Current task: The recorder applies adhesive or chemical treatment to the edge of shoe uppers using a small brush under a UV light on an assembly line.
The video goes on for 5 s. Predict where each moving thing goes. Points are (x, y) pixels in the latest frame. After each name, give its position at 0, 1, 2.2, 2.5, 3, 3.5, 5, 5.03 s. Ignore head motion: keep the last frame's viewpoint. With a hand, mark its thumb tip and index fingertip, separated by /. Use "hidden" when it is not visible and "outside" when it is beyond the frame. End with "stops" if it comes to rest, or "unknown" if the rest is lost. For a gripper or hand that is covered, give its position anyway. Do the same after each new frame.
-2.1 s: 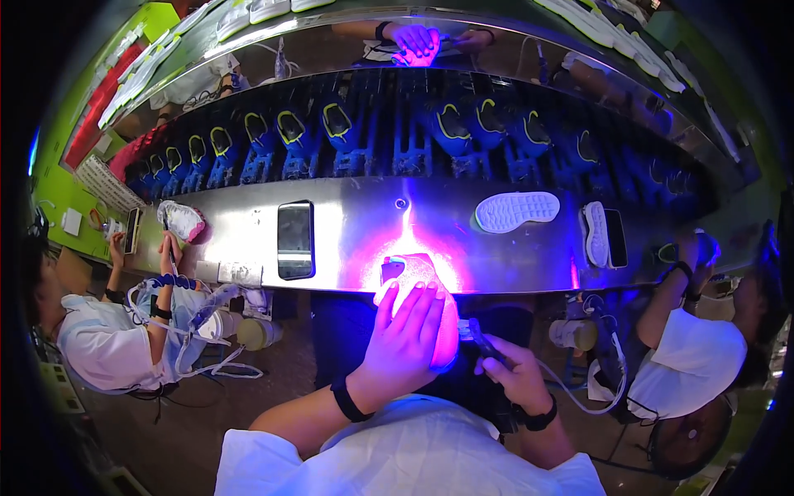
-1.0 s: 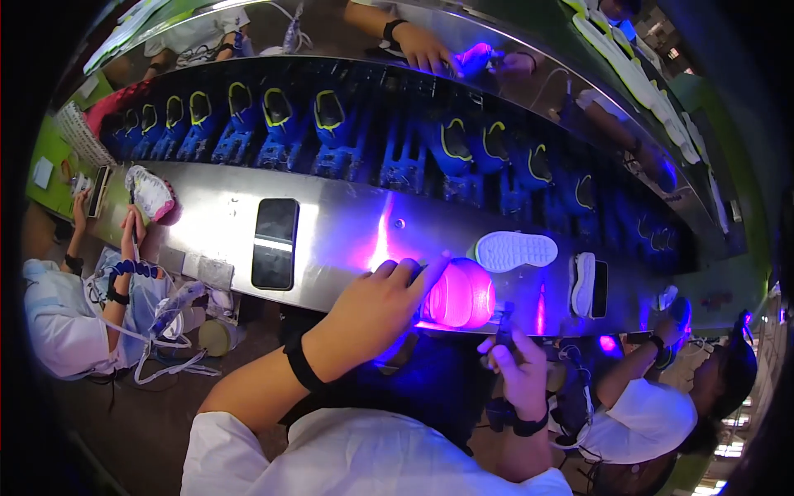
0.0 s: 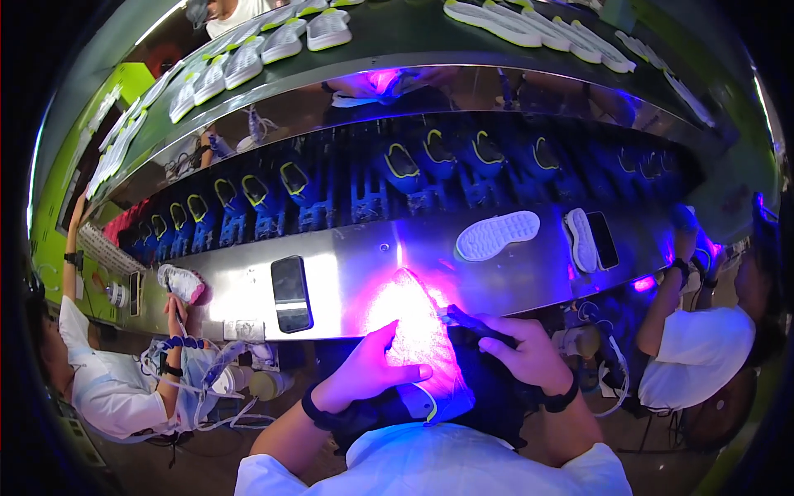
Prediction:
small adhesive brush with hose: (476, 326) (514, 374) (520, 342) (489, 299) (492, 322) (515, 285) (572, 287) (572, 288)
blue shoe upper with yellow trim: (422, 345) (412, 347) (436, 342) (417, 342) (399, 270) (424, 215) hidden hidden
blue shoe upper with yellow trim: (439, 154) (439, 154) (439, 154) (439, 154) (439, 154) (439, 154) (391, 168) (391, 170)
left hand: (428, 374)/(422, 328) (413, 341)/(408, 313) (411, 330)/(464, 345) (413, 358)/(425, 307) (402, 294)/(388, 244) (405, 204)/(395, 191) (415, 136)/(406, 125) (419, 138)/(410, 128)
right hand: (482, 348)/(475, 317) (524, 390)/(511, 363) (512, 355)/(507, 326) (486, 322)/(486, 287) (490, 345)/(488, 319) (520, 304)/(516, 271) (573, 308)/(579, 288) (573, 309)/(578, 289)

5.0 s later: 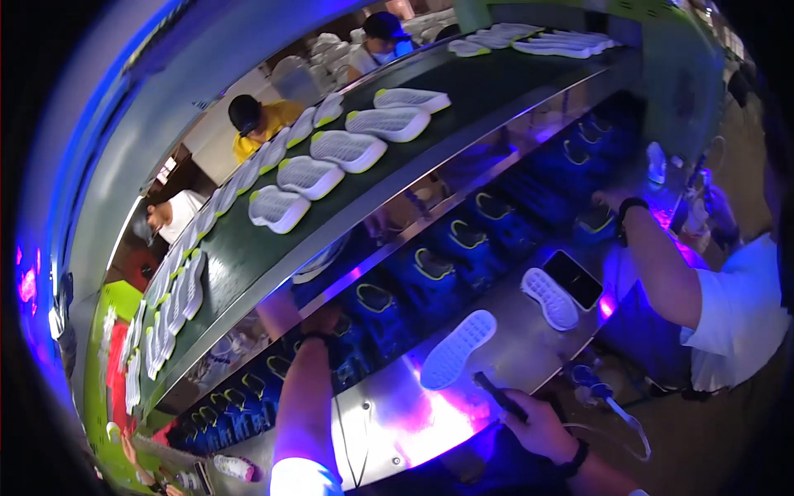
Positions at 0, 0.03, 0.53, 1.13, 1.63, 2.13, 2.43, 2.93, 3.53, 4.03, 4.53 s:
small adhesive brush with hose: (499, 396) (500, 396) (498, 393) (475, 434) (460, 437) (469, 446) (493, 466) (511, 466) (532, 450) (504, 413) (487, 427)
blue shoe upper with yellow trim: (339, 332) (339, 334) (412, 440) (416, 471) (438, 469) (446, 469) (444, 468) (443, 464) (457, 442) (442, 419) (452, 454)
left hand: (338, 303)/(328, 295) (342, 304)/(332, 297) (420, 450)/(412, 425) outside/(397, 477) outside/(428, 487) outside/(438, 487) outside/(435, 482) (467, 488)/(439, 464) (481, 456)/(443, 427) (446, 436)/(410, 400) (462, 488)/(426, 442)
right hand: (506, 415)/(508, 392) (507, 415)/(509, 393) (502, 414)/(499, 386) (485, 444)/(472, 424) (466, 449)/(459, 432) (477, 458)/(467, 437) (496, 478)/(485, 459) (515, 481)/(501, 460) (531, 468)/(525, 442) (507, 428)/(494, 408) (495, 441)/(475, 415)

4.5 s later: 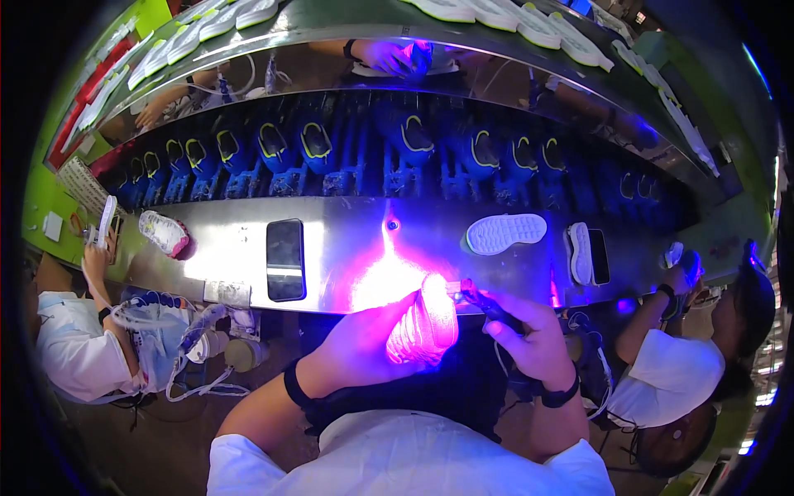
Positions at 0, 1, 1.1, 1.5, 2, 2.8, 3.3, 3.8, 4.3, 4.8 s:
small adhesive brush with hose: (490, 308) (505, 343) (502, 328) (519, 369) (541, 353) (537, 332) (517, 295) (528, 298) (543, 289) (555, 299)
blue shoe upper with yellow trim: (423, 322) (458, 339) (463, 345) (442, 335) (458, 329) (475, 334) (477, 304) (381, 165) (370, 154) (358, 142)
left hand: (423, 365)/(425, 292) (456, 352)/(454, 320) (458, 356)/(456, 323) (445, 343)/(433, 305) (444, 314)/(449, 319) (441, 315)/(486, 338) (469, 328)/(464, 275) (384, 152)/(356, 149) (392, 119)/(383, 103) (463, 150)/(445, 142)
right hand: (488, 326)/(487, 290) (501, 360)/(495, 332) (501, 350)/(497, 319) (521, 387)/(510, 359) (542, 372)/(538, 340) (532, 346)/(529, 318) (510, 314)/(516, 287) (524, 318)/(525, 300) (538, 306)/(539, 291) (546, 315)/(547, 299)

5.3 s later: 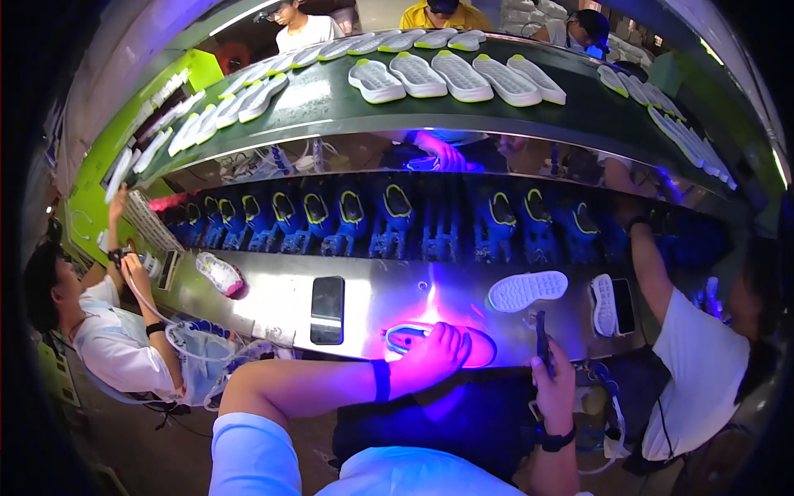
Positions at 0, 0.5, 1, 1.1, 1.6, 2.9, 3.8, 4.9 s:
small adhesive brush with hose: (542, 342) (506, 365) (476, 359) (476, 367) (484, 369) (531, 419) (556, 351) (551, 373)
blue shoe upper with yellow trim: (440, 345) (418, 370) (421, 378) (421, 379) (427, 377) (483, 369) (488, 321) (513, 370)
left hand: (447, 353)/(460, 333) (438, 402)/(425, 359) (428, 426)/(433, 395) (429, 426)/(435, 396) (433, 423)/(443, 398) (502, 395)/(497, 349) (463, 343)/(479, 295) (509, 397)/(495, 359)
right hand: (534, 360)/(542, 336) (504, 379)/(506, 356) (475, 370)/(475, 352) (475, 380)/(474, 363) (483, 386)/(481, 365) (521, 436)/(523, 410) (549, 364)/(553, 339) (549, 387)/(550, 360)

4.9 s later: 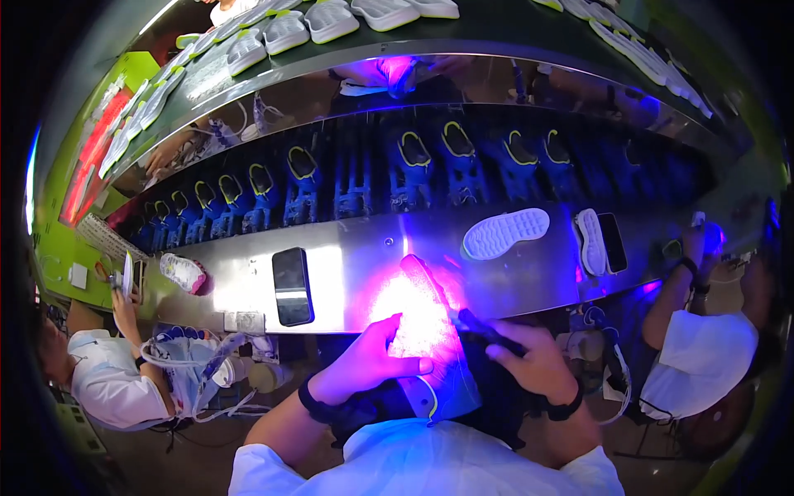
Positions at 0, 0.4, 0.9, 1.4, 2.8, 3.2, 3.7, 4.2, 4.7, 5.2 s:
small adhesive brush with hose: (489, 334) (492, 336) (522, 370) (545, 359) (530, 317) (531, 328) (510, 311) (550, 290) (549, 282) (571, 291)
blue shoe upper with yellow trim: (431, 340) (433, 351) (424, 345) (461, 338) (439, 340) (461, 342) (462, 277) (335, 165) hidden hidden
left hand: (433, 369)/(427, 320) (432, 366)/(427, 330) (437, 355)/(426, 320) (459, 335)/(451, 312) (416, 325)/(463, 330) (438, 332)/(487, 343) (440, 268)/(440, 242) (348, 140)/(335, 129) (405, 139)/(394, 129) (447, 119)/(438, 110)
right hand: (488, 350)/(486, 318) (492, 356)/(489, 323) (520, 390)/(510, 361) (542, 377)/(532, 349) (540, 336)/(525, 302) (531, 344)/(523, 315) (511, 332)/(509, 300) (549, 310)/(546, 291) (548, 299)/(549, 280) (570, 308)/(572, 291)

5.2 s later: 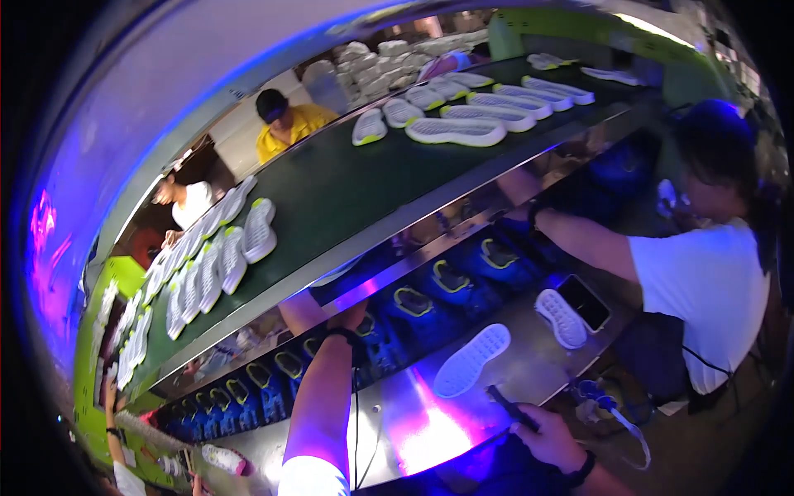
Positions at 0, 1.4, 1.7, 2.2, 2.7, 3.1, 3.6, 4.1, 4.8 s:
small adhesive brush with hose: (512, 409) (465, 444) (458, 447) (478, 471) (498, 472) (510, 473) (539, 473) (525, 430) (507, 430)
blue shoe upper with yellow trim: (366, 330) (425, 484) (434, 482) (437, 482) (439, 479) (442, 477) (454, 464) (452, 435) (463, 458)
left hand: (365, 294)/(358, 288) outside/(414, 491) outside outside outside/(437, 487) outside/(442, 475) (488, 475)/(449, 449) (488, 447)/(437, 413) outside/(437, 452)
right hand: (514, 426)/(516, 408) (473, 455)/(465, 436) (462, 457)/(456, 439) (479, 481)/(469, 464) (502, 483)/(489, 465) (514, 486)/(500, 468) (538, 490)/(527, 469) (537, 445)/(521, 423) (513, 445)/(496, 416)

